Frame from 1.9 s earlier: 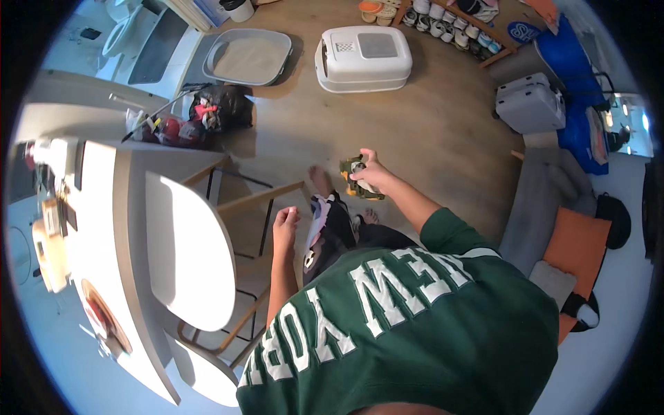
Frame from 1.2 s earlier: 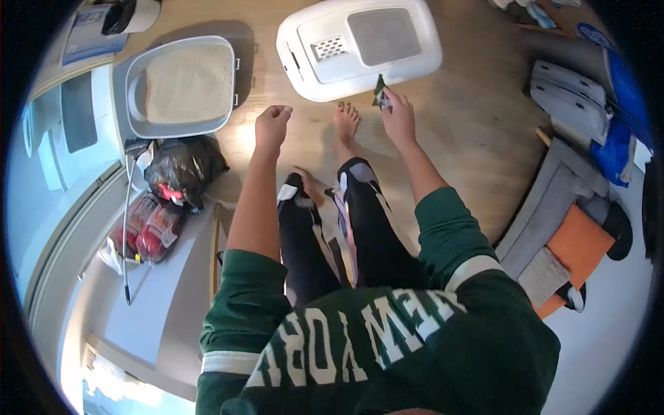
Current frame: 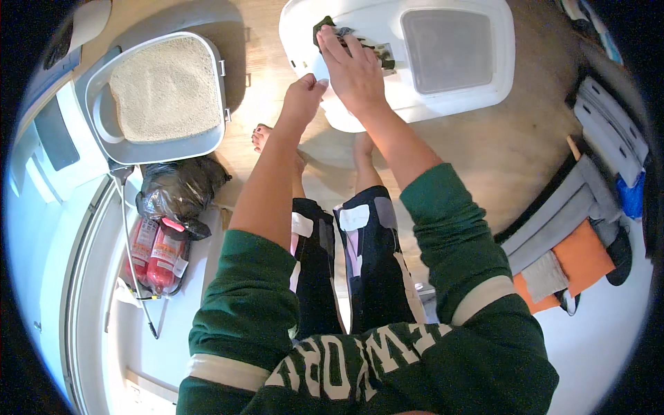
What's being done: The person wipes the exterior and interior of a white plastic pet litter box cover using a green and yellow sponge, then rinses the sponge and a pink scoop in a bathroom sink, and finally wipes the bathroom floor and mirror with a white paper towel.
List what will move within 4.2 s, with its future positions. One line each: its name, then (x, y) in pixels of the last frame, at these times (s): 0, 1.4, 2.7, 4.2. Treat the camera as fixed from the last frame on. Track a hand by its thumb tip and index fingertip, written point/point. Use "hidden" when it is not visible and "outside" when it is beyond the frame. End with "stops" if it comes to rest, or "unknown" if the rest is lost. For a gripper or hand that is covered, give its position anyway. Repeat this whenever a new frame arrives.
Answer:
green and yellow sponge cloth: (348, 44) (507, 35) (380, 152) (431, 116)
right hand: (340, 62)/(322, 36) (504, 49)/(499, 30) (392, 152)/(385, 136) (432, 134)/(432, 116)

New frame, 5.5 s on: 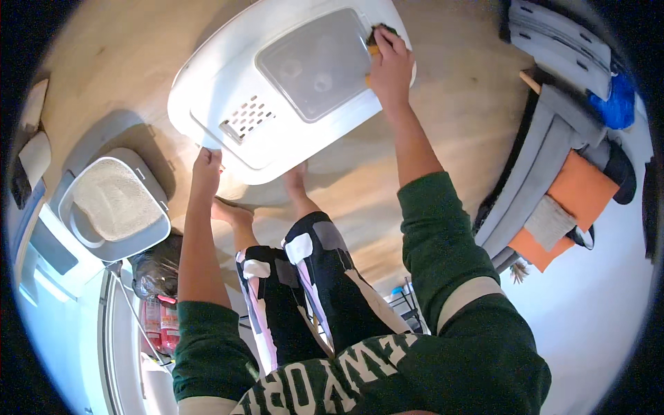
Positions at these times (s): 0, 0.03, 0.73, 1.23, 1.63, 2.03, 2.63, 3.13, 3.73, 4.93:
white plastic litter box cover: (287, 88) (287, 87) (286, 87) (281, 86) (277, 86) (268, 88) (262, 88) (226, 111) (117, 393) (94, 312)
green and yellow sponge cloth: (378, 40) (373, 33) outside (215, 26) (162, 119) (246, 15) (222, 121) (358, 134) (455, 176) (191, 288)
left hand: (218, 147)/(221, 147) (217, 148)/(220, 148) (225, 146)/(228, 146) (234, 141)/(235, 145) (238, 142)/(238, 144) (235, 139)/(236, 140) (246, 140)/(243, 133) (246, 143)/(241, 137) (125, 403)/(121, 396) (75, 381)/(69, 370)
right hand: (375, 57)/(377, 37) (369, 47)/(371, 27) outside (222, 20)/(215, 11) (177, 115)/(172, 109) (232, 13)/(232, 11) (224, 115)/(216, 98) (392, 84)/(352, 99) (486, 142)/(458, 149) (171, 296)/(170, 242)

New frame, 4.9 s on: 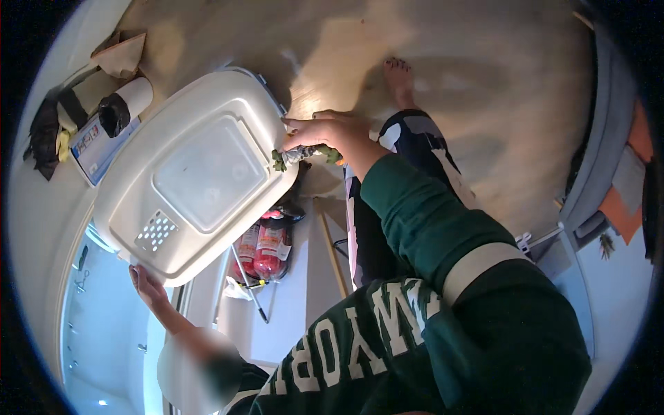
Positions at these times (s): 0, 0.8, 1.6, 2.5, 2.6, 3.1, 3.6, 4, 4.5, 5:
white plastic litter box cover: (194, 178) (209, 160) (212, 159) (224, 154) (224, 155) (203, 166) (214, 152) (213, 145) (217, 179) (217, 179)
green and yellow sponge cloth: (301, 156) (266, 173) (271, 164) (280, 159) (284, 157) (298, 155) (202, 136) (168, 156) (202, 182) (219, 202)
left hand: (139, 263)/(137, 255) (131, 245)/(134, 235) (134, 242)/(139, 232) (148, 247)/(152, 237) (149, 245)/(153, 235) (158, 228)/(163, 226) (164, 201)/(163, 196) (171, 197)/(161, 195) (256, 225)/(253, 229) (315, 189)/(314, 190)
right hand: (281, 153)/(286, 119) (263, 172)/(278, 121) (269, 162)/(283, 117) (277, 152)/(294, 113) (279, 149)/(296, 109) (274, 149)/(286, 140) (211, 141)/(203, 130) (172, 157)/(167, 156) (197, 179)/(199, 183) (219, 195)/(220, 204)

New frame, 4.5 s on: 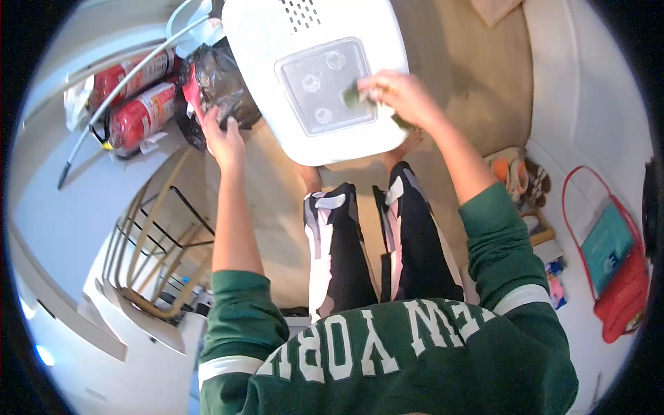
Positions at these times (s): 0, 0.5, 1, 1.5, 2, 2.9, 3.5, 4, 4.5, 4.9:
white plastic litter box cover: (316, 64) (316, 64) (316, 64) (277, 92) (265, 101) (238, 71) (238, 67) (232, 62) stops
green and yellow sponge cloth: (365, 98) (289, 74) (381, 122) (324, 176) (292, 131) (361, 22) (220, 23) outside (262, 6) (269, 12)
left hand: (231, 119)/(216, 108) (298, 188)/(288, 181) (276, 190)/(270, 183) (288, 186)/(276, 180) (277, 189)/(275, 194) (209, 83)/(183, 88) (199, 44)/(182, 52) (203, 45)/(184, 52) stops
right hand: (372, 92)/(362, 87) (303, 79)/(285, 75) (392, 122)/(380, 119) (330, 169)/(329, 164) (306, 130)/(307, 125) (344, 13)/(346, 10) (232, 17)/(224, 21) outside (279, 4)/(265, 12) (274, 2)/(275, 2)

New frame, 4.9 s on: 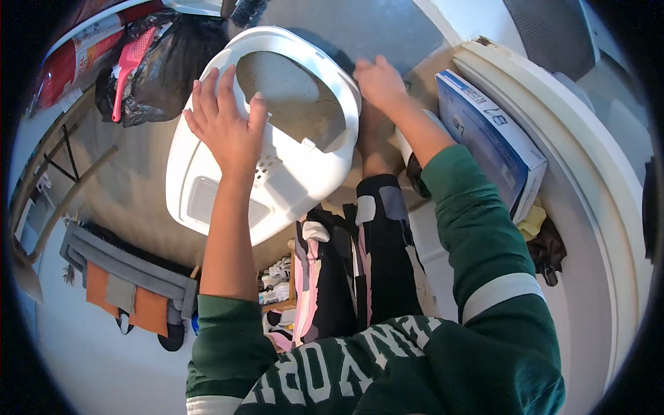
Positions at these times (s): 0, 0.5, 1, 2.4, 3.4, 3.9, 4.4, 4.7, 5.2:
white plastic litter box cover: (266, 145) (260, 149) (260, 150) (262, 142) hidden hidden hidden (249, 169) (249, 169)
green and yellow sponge cloth: (335, 70) (330, 84) (341, 103) (423, 104) hidden hidden hidden hidden hidden
right hand: (350, 77)/(350, 71) (341, 90)/(331, 89) (352, 86)/(334, 86) (425, 102)/(424, 87) unknown

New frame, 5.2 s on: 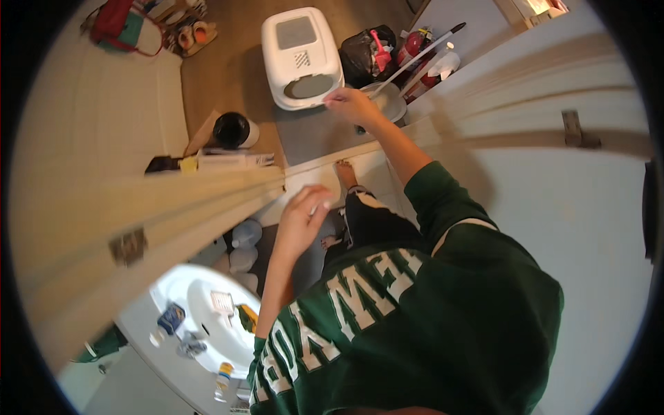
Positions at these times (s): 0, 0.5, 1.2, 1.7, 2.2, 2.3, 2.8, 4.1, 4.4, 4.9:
pink litter scoop: (380, 52) (390, 50) (389, 45) (404, 28) (229, 317) (229, 338) (236, 334) stops
left hand: (324, 204)/(328, 194) (336, 172)/(335, 172) (323, 189)/(324, 193) (321, 175)/(322, 177) (284, 315)/(280, 306) (280, 339)/(276, 331) (265, 350)/(264, 345) (248, 319)/(250, 319) (233, 337)/(230, 330) (213, 321)/(216, 321)
right hand: (327, 104)/(327, 103) (389, 61)/(392, 61) (392, 45)/(391, 47) (415, 27)/(410, 28) (249, 278)/(235, 263) (232, 306)/(225, 299) (244, 312)/(247, 306) (212, 311)/(218, 316) (215, 327)/(219, 328) (217, 326)/(220, 326)

